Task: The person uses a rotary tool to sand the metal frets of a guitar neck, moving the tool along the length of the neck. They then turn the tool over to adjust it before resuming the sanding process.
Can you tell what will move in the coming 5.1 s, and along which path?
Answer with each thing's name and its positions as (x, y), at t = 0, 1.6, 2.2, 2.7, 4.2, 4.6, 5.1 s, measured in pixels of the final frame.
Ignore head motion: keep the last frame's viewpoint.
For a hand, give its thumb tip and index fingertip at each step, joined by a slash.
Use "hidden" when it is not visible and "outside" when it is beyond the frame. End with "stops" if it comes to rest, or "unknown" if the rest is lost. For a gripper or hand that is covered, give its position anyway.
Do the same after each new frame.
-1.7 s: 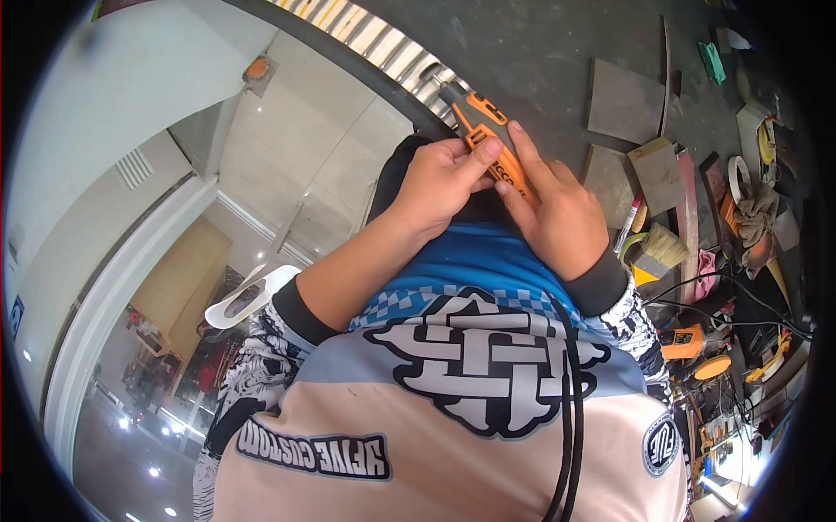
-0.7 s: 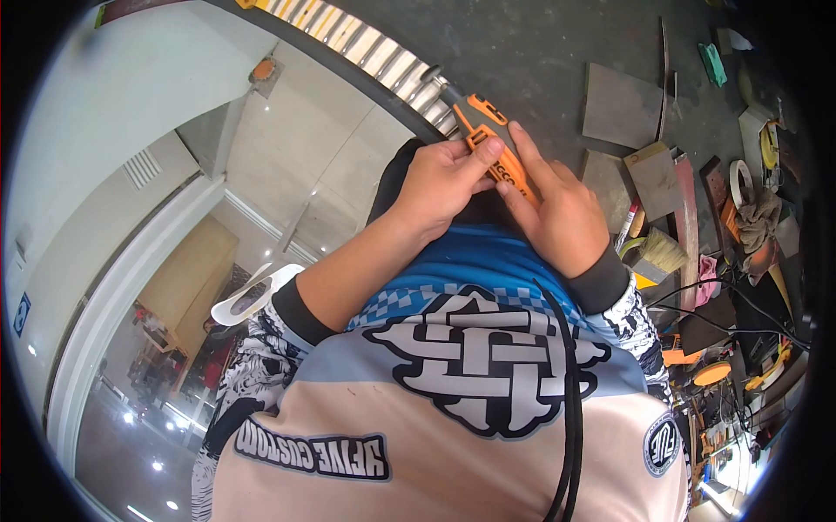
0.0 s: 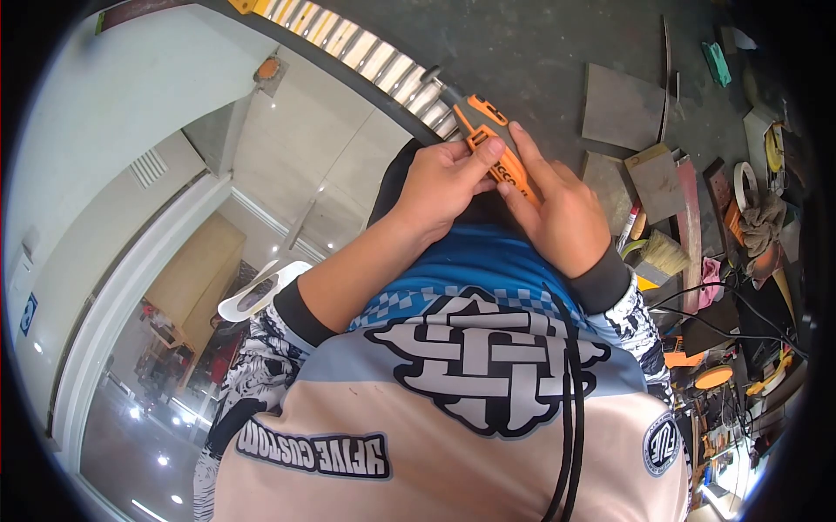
orange and grey rotary tool: (494, 146) (471, 190) (470, 189) (470, 189) (480, 179) (485, 176) (489, 172)
left hand: (495, 135)/(502, 147) (466, 182)/(486, 185) (465, 180)/(486, 185) unknown
right hand: (506, 190)/(515, 123) (484, 230)/(484, 173) (482, 228)/(482, 173) (483, 227)/(484, 172) (493, 219)/(495, 162) (496, 217)/(501, 160) (499, 214)/(505, 156)

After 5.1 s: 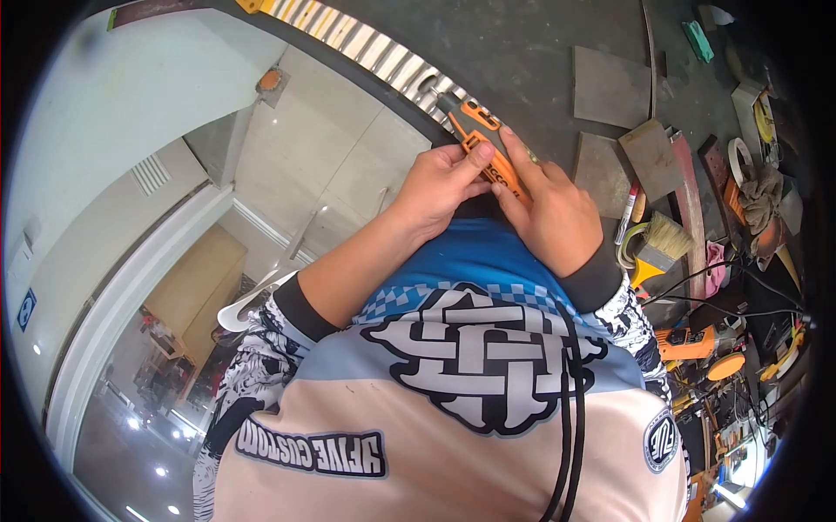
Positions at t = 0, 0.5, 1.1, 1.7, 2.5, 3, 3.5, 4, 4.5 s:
orange and grey rotary tool: (489, 150) (493, 147) (498, 140) (498, 139) (460, 215) (473, 179) (454, 174) (450, 172) (447, 169)
left hand: (486, 142)/(497, 153) (492, 138)/(501, 151) (498, 130)/(503, 145) (496, 125)/(503, 146) (456, 208)/(477, 207) (480, 177)/(490, 186) (461, 171)/(473, 177) (458, 168)/(472, 172) (455, 165)/(468, 178)
right hand: (501, 192)/(504, 132) (504, 188)/(508, 126) (509, 182)/(514, 119) (510, 182)/(517, 117) (461, 253)/(473, 182) (480, 218)/(478, 157) (461, 211)/(456, 150) (460, 210)/(454, 147) (455, 207)/(450, 146)

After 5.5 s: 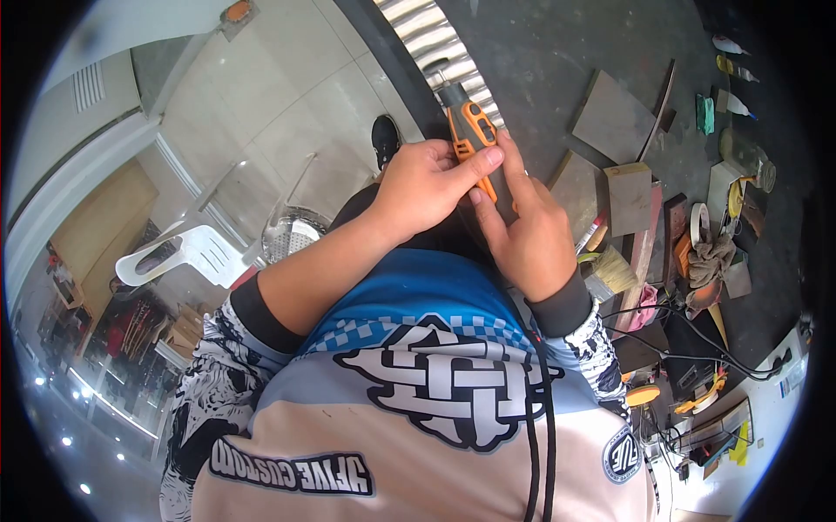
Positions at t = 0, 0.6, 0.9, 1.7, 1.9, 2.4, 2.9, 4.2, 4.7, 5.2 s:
orange and grey rotary tool: (478, 151) (472, 148) (473, 146) (479, 142) (483, 141) (484, 136) (490, 132) (465, 184) (457, 170) (451, 161)
left hand: (487, 154)/(477, 163) (489, 150)/(479, 164) (490, 142)/(482, 164) (493, 145)/(481, 160) (496, 145)/(483, 158) (503, 135)/(487, 161) (508, 132)/(489, 158) (470, 176)/(467, 185) (464, 155)/(463, 173) (466, 153)/(463, 173)
right hand: (473, 196)/(498, 129) (476, 195)/(498, 126) (473, 191)/(497, 123) (480, 190)/(505, 118) (483, 189)/(508, 119) (485, 183)/(511, 113) (493, 183)/(517, 113) (462, 227)/(482, 162) (459, 212)/(477, 144) (460, 210)/(478, 142)

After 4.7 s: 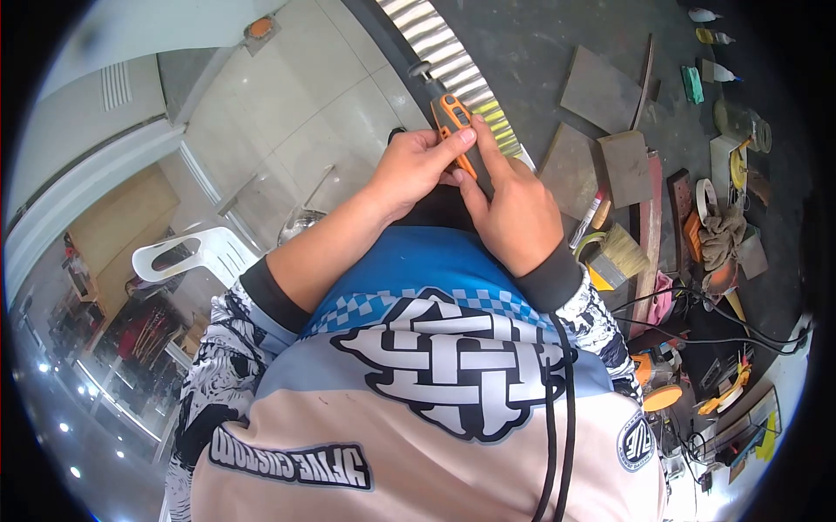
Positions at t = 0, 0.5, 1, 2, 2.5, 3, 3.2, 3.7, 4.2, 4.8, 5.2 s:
orange and grey rotary tool: (461, 141) (455, 133) (455, 133) (460, 128) (467, 130) (465, 125) (469, 127) (469, 122) (476, 119) (484, 117) (487, 114)
left hand: (467, 126)/(469, 148) (468, 124)/(469, 148) (466, 120)/(466, 145) (471, 114)/(465, 144) (478, 117)/(470, 148) (477, 111)/(465, 144) (481, 114)/(469, 148) (482, 108)/(468, 144) (488, 107)/(472, 144) (493, 106)/(474, 138) (501, 102)/(481, 140)
right hand: (464, 177)/(476, 114) (465, 176)/(477, 112) (462, 172)/(474, 108) (466, 166)/(478, 105) (473, 170)/(485, 107) (468, 162)/(485, 102) (473, 164)/(489, 104) (473, 158)/(489, 99) (476, 156)/(495, 97) (484, 152)/(502, 93) (488, 150)/(507, 94)

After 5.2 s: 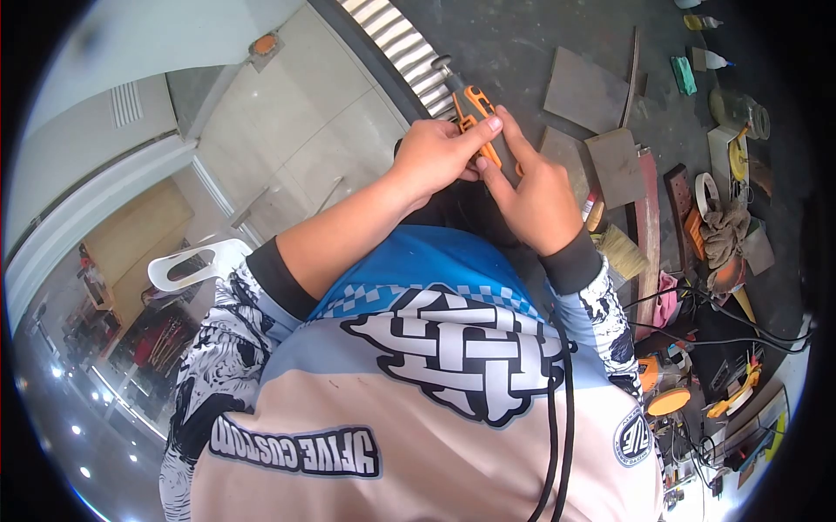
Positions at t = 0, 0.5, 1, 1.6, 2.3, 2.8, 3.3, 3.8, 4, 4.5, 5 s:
orange and grey rotary tool: (485, 129) (488, 129) (461, 170) (464, 163) (466, 161) (469, 160) (474, 158) (478, 155) (480, 153) (486, 152) (494, 150)
left hand: (497, 118)/(483, 151) (500, 117)/(483, 150) (471, 162)/(471, 181) (467, 154)/(469, 175) (470, 151)/(471, 175) (475, 150)/(473, 173) (481, 147)/(476, 170) (484, 145)/(479, 169) (488, 145)/(481, 168) (494, 140)/(486, 168) (501, 138)/(489, 167)
right hand: (486, 166)/(502, 109) (487, 162)/(505, 109) (466, 208)/(477, 149) (459, 202)/(473, 145) (462, 199)/(477, 142) (464, 197)/(481, 141) (468, 195)/(486, 139) (471, 193)/(491, 138) (473, 192)/(494, 136) (479, 190)/(501, 134) (484, 187)/(507, 130)

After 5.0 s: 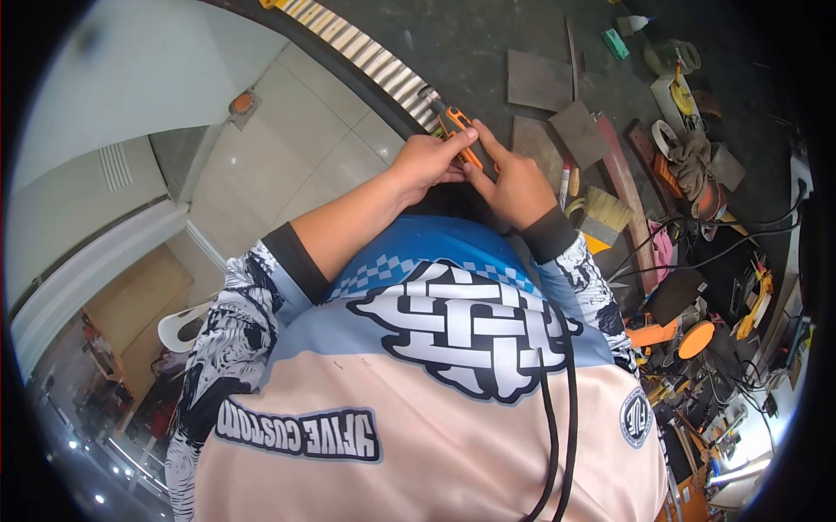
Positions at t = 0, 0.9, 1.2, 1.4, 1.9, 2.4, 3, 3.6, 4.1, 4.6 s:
orange and grey rotary tool: (470, 140) (477, 134) (478, 135) (484, 147) (465, 174) (470, 168) (462, 162) (460, 157) stops
left hand: (474, 128)/(470, 158) (486, 123)/(475, 150) (487, 124)/(477, 151) (489, 145)/(481, 166) (467, 166)/(474, 181) (458, 148)/(465, 164) (454, 145)/(459, 162) (451, 139)/(456, 158) stops
right hand: (470, 171)/(477, 121) (476, 164)/(486, 115) (475, 166)/(487, 116) (477, 189)/(500, 131) (480, 226)/(494, 179) (481, 203)/(488, 162) (477, 196)/(482, 156) (475, 191)/(481, 152) stops

